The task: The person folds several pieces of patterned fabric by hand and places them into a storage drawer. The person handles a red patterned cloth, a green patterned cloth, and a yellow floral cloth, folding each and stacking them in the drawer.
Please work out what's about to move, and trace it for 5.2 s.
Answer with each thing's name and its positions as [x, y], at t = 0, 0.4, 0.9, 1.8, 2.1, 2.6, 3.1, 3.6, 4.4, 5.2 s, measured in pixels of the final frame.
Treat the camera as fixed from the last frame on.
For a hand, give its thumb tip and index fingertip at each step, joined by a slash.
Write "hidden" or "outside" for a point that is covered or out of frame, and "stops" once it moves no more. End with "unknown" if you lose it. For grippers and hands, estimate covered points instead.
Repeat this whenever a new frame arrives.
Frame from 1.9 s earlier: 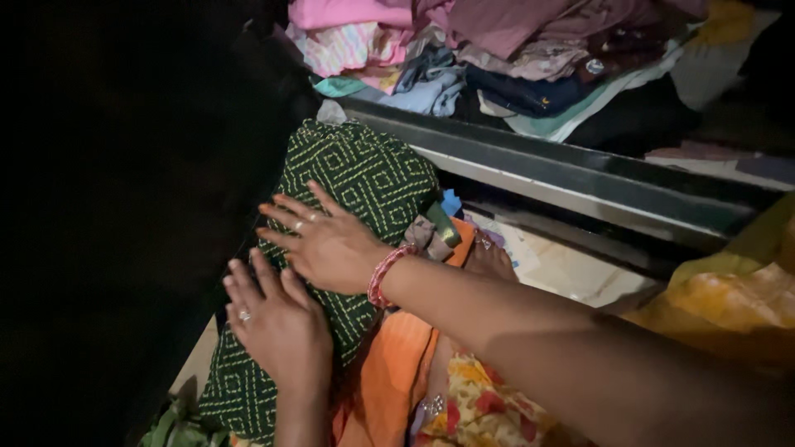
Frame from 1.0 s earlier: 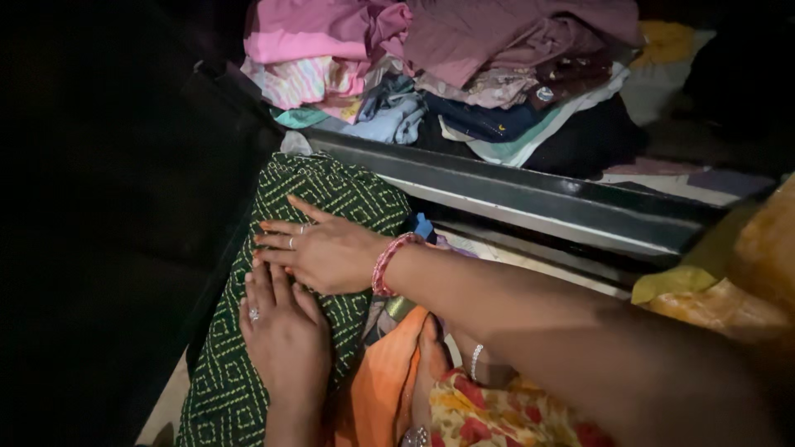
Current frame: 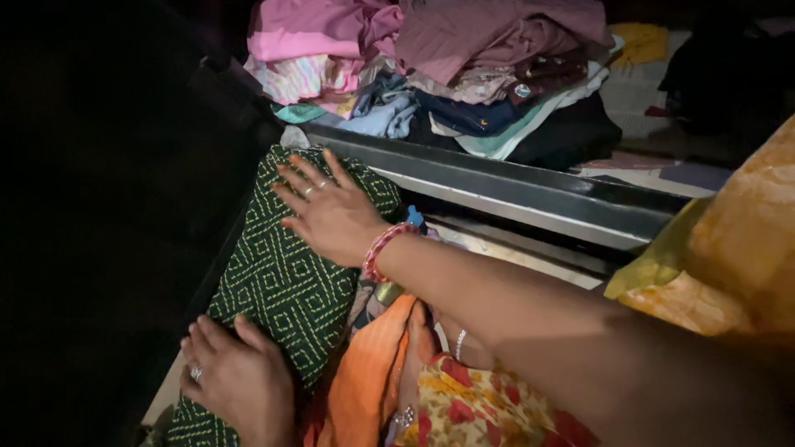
dark green patterned cloth: [283, 276] [277, 270] [277, 271] [281, 272] [277, 270] [287, 283] [283, 284] [274, 282] [264, 277] [270, 269]
left hand: [239, 318]/[199, 319] [314, 284]/[304, 261] [274, 284]/[250, 269] [273, 285]/[247, 278] [269, 291]/[249, 280] [224, 333]/[211, 332] [229, 334]/[219, 342] [281, 304]/[257, 282] [321, 298]/[275, 283] [312, 333]/[271, 284]
right hand: [285, 225]/[274, 187] [249, 307]/[231, 294] [265, 277]/[249, 262] [244, 282]/[221, 252] [266, 285]/[252, 261] [289, 245]/[280, 210] [277, 246]/[274, 213] [294, 317]/[259, 275] [355, 294]/[279, 276] [351, 235]/[296, 236]

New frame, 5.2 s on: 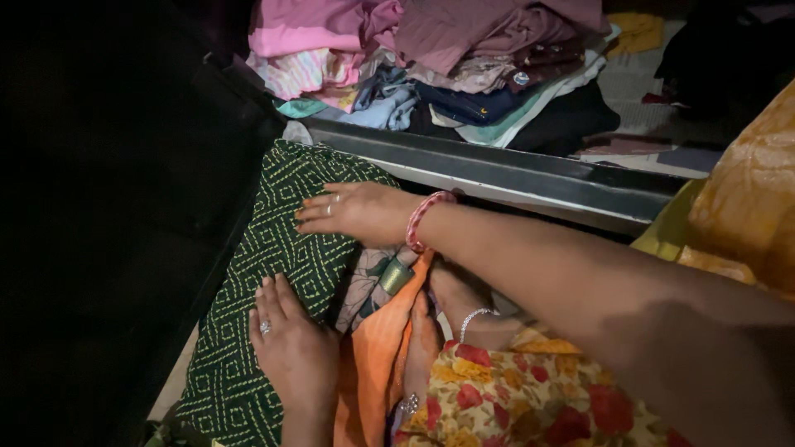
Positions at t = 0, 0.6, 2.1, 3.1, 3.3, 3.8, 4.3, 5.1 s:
dark green patterned cloth: [273, 263] [270, 265] [279, 272] [278, 245] [281, 241] [280, 219] [280, 236] [275, 272]
left hand: [317, 326]/[275, 278] [316, 315]/[263, 281] [318, 342]/[268, 305] [307, 305]/[279, 265] [347, 291]/[280, 249] [341, 265]/[279, 221] [342, 259]/[300, 223] [318, 281]/[293, 235]
right hand: [354, 229]/[299, 230] [334, 295]/[267, 277] [338, 257]/[281, 257] [344, 250]/[286, 245] [364, 261]/[287, 228] [315, 215]/[284, 208] [344, 220]/[291, 212] [336, 233]/[294, 219]

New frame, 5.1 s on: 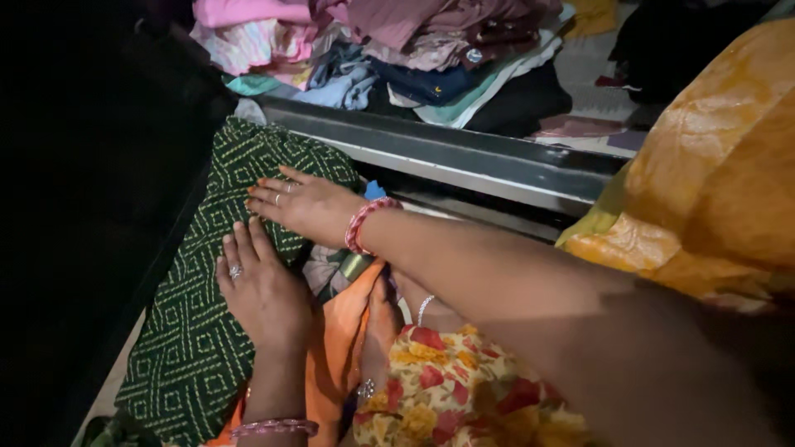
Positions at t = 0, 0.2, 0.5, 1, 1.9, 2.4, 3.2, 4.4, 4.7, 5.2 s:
left hand: [278, 264]/[248, 216] [288, 279]/[233, 238] [280, 295]/[218, 261] [265, 292]/[216, 263] [256, 328]/[223, 278] [206, 350]/[179, 308] [197, 385]/[176, 341] [212, 361]/[175, 313] [210, 362]/[173, 313] [273, 308]/[224, 269]
right hand: [297, 215]/[251, 199] [308, 248]/[236, 219] [301, 274]/[223, 250] [271, 261]/[222, 248] [289, 240]/[225, 254] [293, 206]/[227, 212] [315, 201]/[262, 195] [282, 215]/[247, 205] [280, 203]/[264, 199] [298, 216]/[255, 192]

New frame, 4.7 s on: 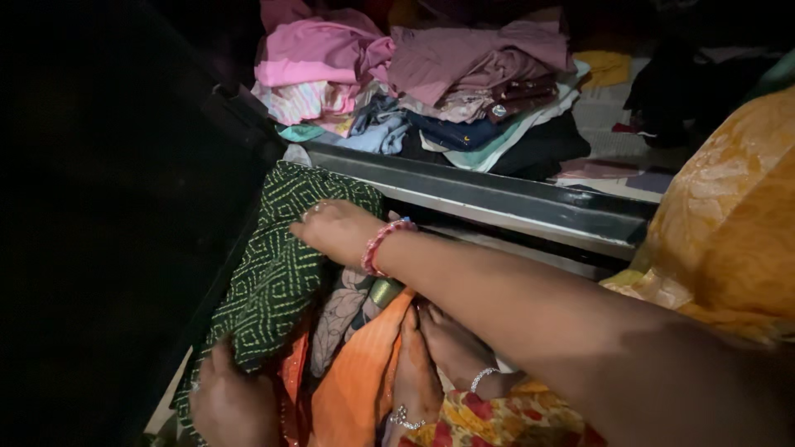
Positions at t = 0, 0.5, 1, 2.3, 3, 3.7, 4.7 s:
dark green patterned cloth: [271, 286] [273, 289] [270, 280] [258, 273] [113, 180] outside outside
left hand: [250, 384]/[220, 336] [310, 334]/[268, 296] [279, 332]/[254, 294] [233, 324]/[227, 309] [76, 248]/[33, 232] outside outside
right hand: [319, 236]/[305, 233] [335, 249]/[298, 227] [324, 243]/[295, 237] [284, 221]/[276, 217] [140, 77]/[107, 66] outside outside

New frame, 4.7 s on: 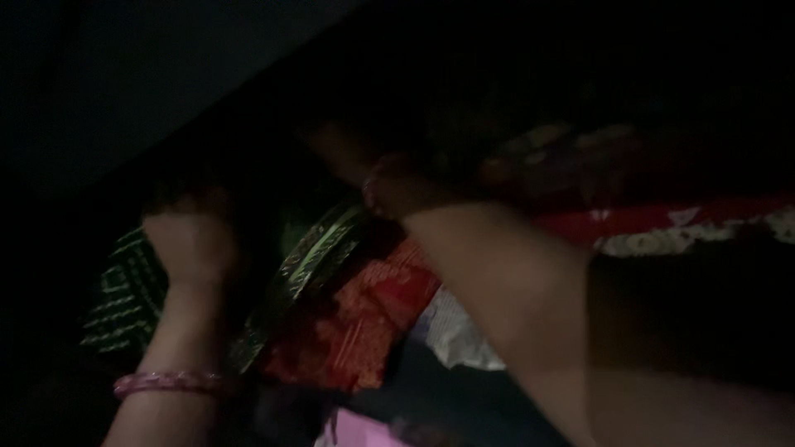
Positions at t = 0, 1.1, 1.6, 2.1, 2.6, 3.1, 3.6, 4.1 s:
dark green patterned cloth: [230, 255] [247, 256] [128, 262] [276, 274] [288, 292] [311, 311] [339, 278] [326, 264]
left hand: [212, 195]/[199, 186] [226, 205]/[214, 211] [216, 195]/[206, 185] [356, 260]/[344, 227] [388, 254]/[350, 228] [386, 258]/[347, 231] [325, 230]/[286, 208] [307, 210]/[271, 190]
right hand: [297, 139]/[292, 141] [301, 175]/[303, 174] [289, 177]/[292, 175] [300, 174]/[304, 171] [323, 175]/[326, 170] [332, 182]/[335, 176] [355, 187]/[357, 180] [343, 165]/[346, 158]

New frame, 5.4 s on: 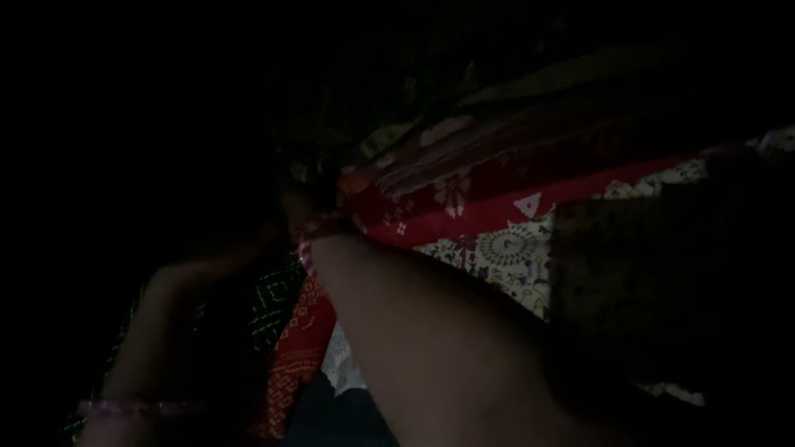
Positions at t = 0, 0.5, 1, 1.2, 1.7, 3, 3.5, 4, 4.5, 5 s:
dark green patterned cloth: [236, 317] [168, 324] [186, 329] [181, 324] [158, 332] [216, 342] [207, 316] [196, 322] [199, 310] [210, 327]
left hand: [280, 252]/[246, 232] [302, 271]/[270, 254] [281, 268]/[251, 259] [293, 287]/[268, 280] [241, 255]/[222, 255] [200, 292]/[185, 263] [224, 321]/[177, 280] [207, 317]/[182, 286] [204, 336]/[186, 303] outside/[227, 408]
right hand: [227, 211]/[234, 198] [236, 210]/[243, 196] [229, 217]/[235, 202] [224, 220]/[231, 205] [217, 229]/[223, 211] [209, 285]/[212, 260] [203, 307]/[209, 254] [195, 319]/[203, 267] [194, 314]/[194, 257] outside/[192, 362]

